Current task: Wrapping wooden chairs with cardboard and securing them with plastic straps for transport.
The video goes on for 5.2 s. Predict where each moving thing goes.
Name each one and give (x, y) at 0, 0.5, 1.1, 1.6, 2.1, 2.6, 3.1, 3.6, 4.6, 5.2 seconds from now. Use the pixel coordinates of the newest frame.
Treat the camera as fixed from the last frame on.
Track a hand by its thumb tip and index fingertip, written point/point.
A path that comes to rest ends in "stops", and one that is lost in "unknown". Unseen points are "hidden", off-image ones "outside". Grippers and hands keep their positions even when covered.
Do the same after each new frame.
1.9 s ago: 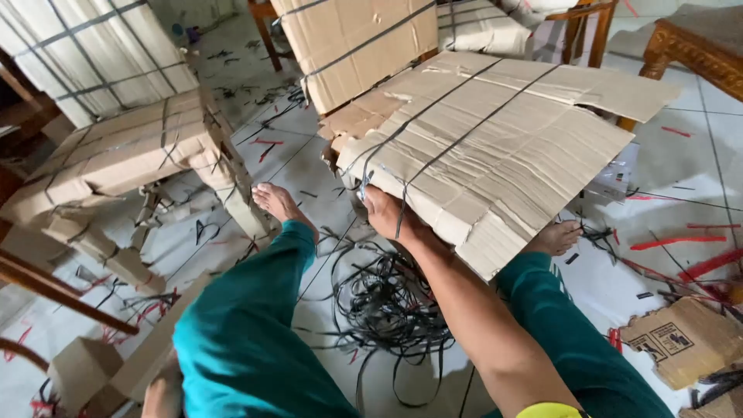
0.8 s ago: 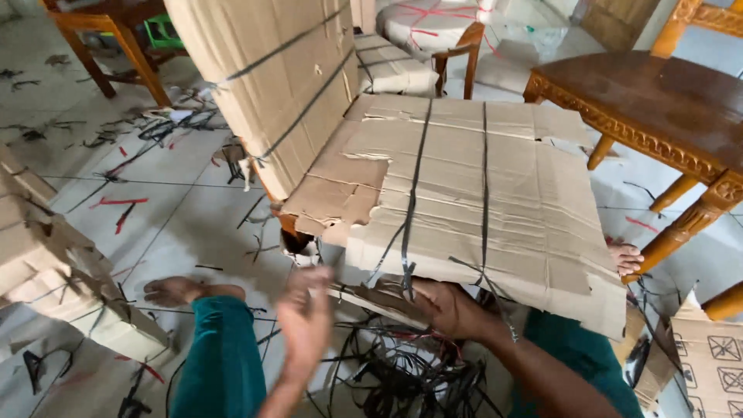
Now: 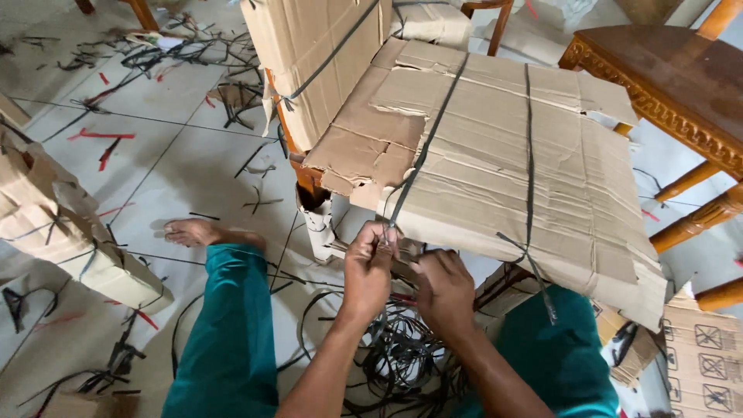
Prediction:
length of black plastic strap: (423, 157) (422, 153) (432, 149) (436, 150) (439, 141) stops
left hand: (387, 235)/(399, 246) (384, 232)/(394, 243) (404, 239)/(409, 229) (407, 242)/(421, 232) (398, 238)/(415, 244) (401, 228)/(416, 253) (398, 232)/(411, 250) (415, 237)/(417, 243) (417, 255)/(414, 257) (403, 235)/(411, 242)
right hand: (418, 262)/(409, 267) (399, 235)/(398, 235) (407, 229)/(409, 241) (392, 315)/(384, 312) (404, 199)/(422, 207) (397, 194)/(405, 189) (416, 229)/(410, 223) (429, 222)/(427, 223) (352, 183)/(349, 180) (425, 224)/(417, 221)

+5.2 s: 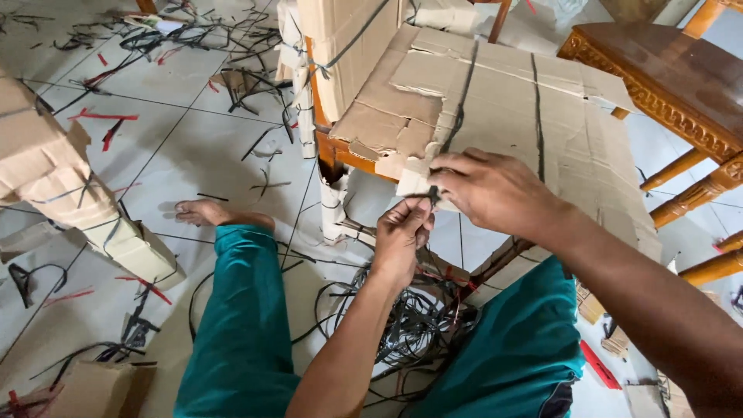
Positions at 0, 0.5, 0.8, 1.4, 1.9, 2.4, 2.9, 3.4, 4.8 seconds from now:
length of black plastic strap: (460, 114) (463, 115) (456, 118) (453, 113) (444, 100) (455, 96) (452, 119) stops
left hand: (426, 201)/(434, 207) (427, 203)/(435, 209) (426, 203)/(433, 207) (411, 201)/(423, 210) (416, 204)/(421, 212) (411, 185)/(422, 211) (431, 186)/(418, 217) (426, 187)/(426, 217) (397, 202)/(404, 211)
right hand: (451, 186)/(444, 184) (434, 194)/(439, 196) (466, 211)/(466, 228) (425, 170)/(425, 193) (430, 110)/(429, 121) (425, 118)/(421, 139) (455, 166)/(453, 179) (458, 196)/(480, 211) (459, 174)/(452, 187)

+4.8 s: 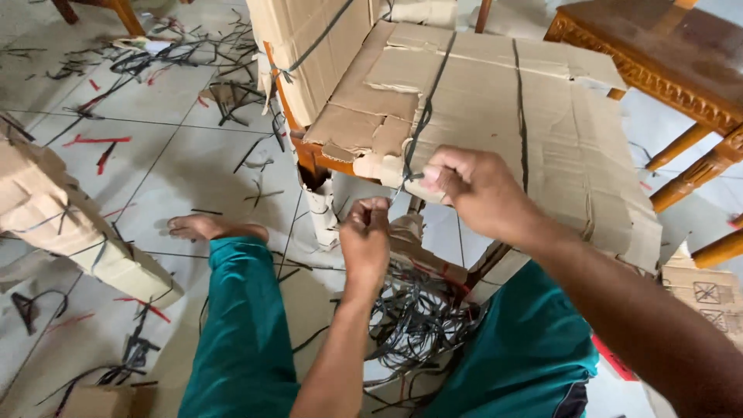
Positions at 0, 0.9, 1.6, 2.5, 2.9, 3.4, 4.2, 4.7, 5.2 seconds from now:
red utility knife: (612, 359) (612, 359) (612, 359) (612, 359) (612, 359) (612, 359) (612, 359) (593, 352) (491, 311)
length of black plastic strap: (426, 110) (444, 113) (449, 108) (445, 111) (445, 113) (434, 108) (457, 131) (434, 105) (417, 107)
left hand: (378, 200)/(387, 209) (385, 207)/(396, 206) (386, 204)/(384, 185) (389, 210)/(382, 189) (387, 222)/(374, 232) (378, 159)/(382, 181) (368, 196)/(377, 201) (371, 199)/(369, 194) (359, 200)/(366, 206)
right hand: (436, 168)/(430, 181) (401, 232)/(409, 222) (414, 212)/(414, 183) (400, 209)/(401, 204) (416, 221)/(414, 227) (397, 217)/(396, 218) (577, 329)/(577, 319) (590, 374)/(588, 371) (501, 330)/(486, 311)

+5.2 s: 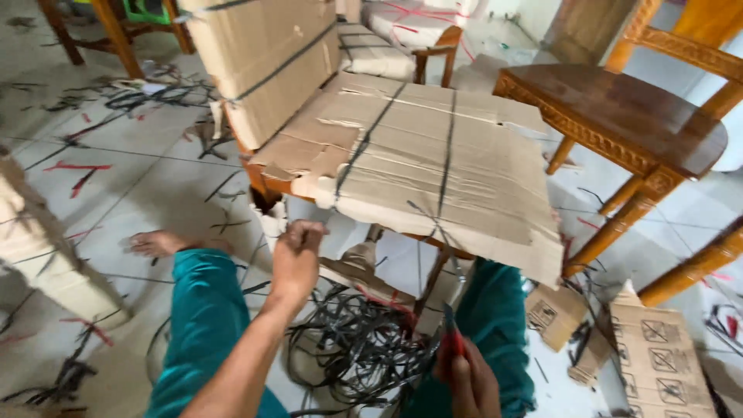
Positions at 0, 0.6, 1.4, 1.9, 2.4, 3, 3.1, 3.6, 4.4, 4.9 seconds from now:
red utility knife: (452, 339) (345, 240) (357, 276) (594, 406) outside outside stops
left hand: (318, 227)/(326, 232) (316, 226)/(330, 237) (298, 248)/(309, 262) (277, 238)/(282, 234) (265, 218)/(281, 239) (296, 247)/(306, 275) (296, 247)/(308, 266) (253, 301)/(251, 306) (61, 124)/(57, 143) (16, 186)/(17, 201)
right hand: (461, 359)/(448, 340) (362, 250)/(351, 236) (369, 279)/(357, 267) (607, 409)/(610, 391) (570, 397)/(566, 367) (337, 288)/(338, 283) (354, 284)/(348, 288) (593, 269)/(569, 250) (485, 331)/(477, 350) (471, 327)/(459, 328)

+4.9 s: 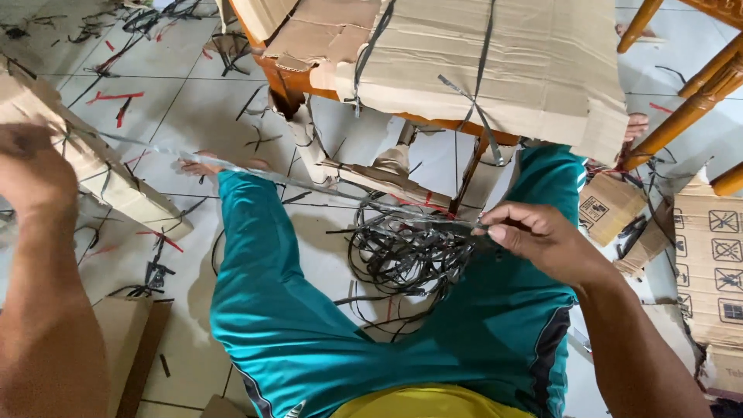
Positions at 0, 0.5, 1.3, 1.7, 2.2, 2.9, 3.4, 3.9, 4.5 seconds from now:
left hand: (41, 120)/(48, 136) (385, 235)/(396, 223) (400, 216)/(403, 224) (379, 213)/(387, 221) (366, 196)/(373, 219) (371, 245)/(387, 238) (387, 202)/(392, 227) (336, 210)/(338, 213) (368, 261)/(371, 239)
right hand: (494, 229)/(481, 232) (458, 217)/(451, 228) (427, 200)/(417, 206) (429, 198)/(421, 208) (411, 232)/(400, 214) (427, 204)/(414, 234) (412, 218)/(403, 232) (520, 205)/(515, 212) (542, 237)/(535, 243)

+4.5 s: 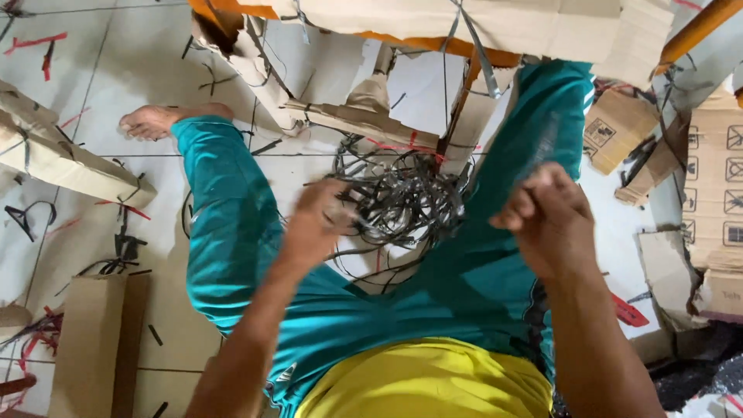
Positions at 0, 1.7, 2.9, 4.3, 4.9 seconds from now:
tangled bundle of black plastic strapping: (401, 200) (366, 198) (386, 204) (159, 213) (176, 230)
left hand: (346, 215)/(347, 190) outside (433, 215)/(436, 185) (165, 210)/(116, 204) (273, 167)/(269, 177)
right hand: (543, 171)/(535, 179) (445, 199)/(439, 186) (470, 98)/(470, 94) (476, 103)/(489, 78) (463, 148)/(472, 133)

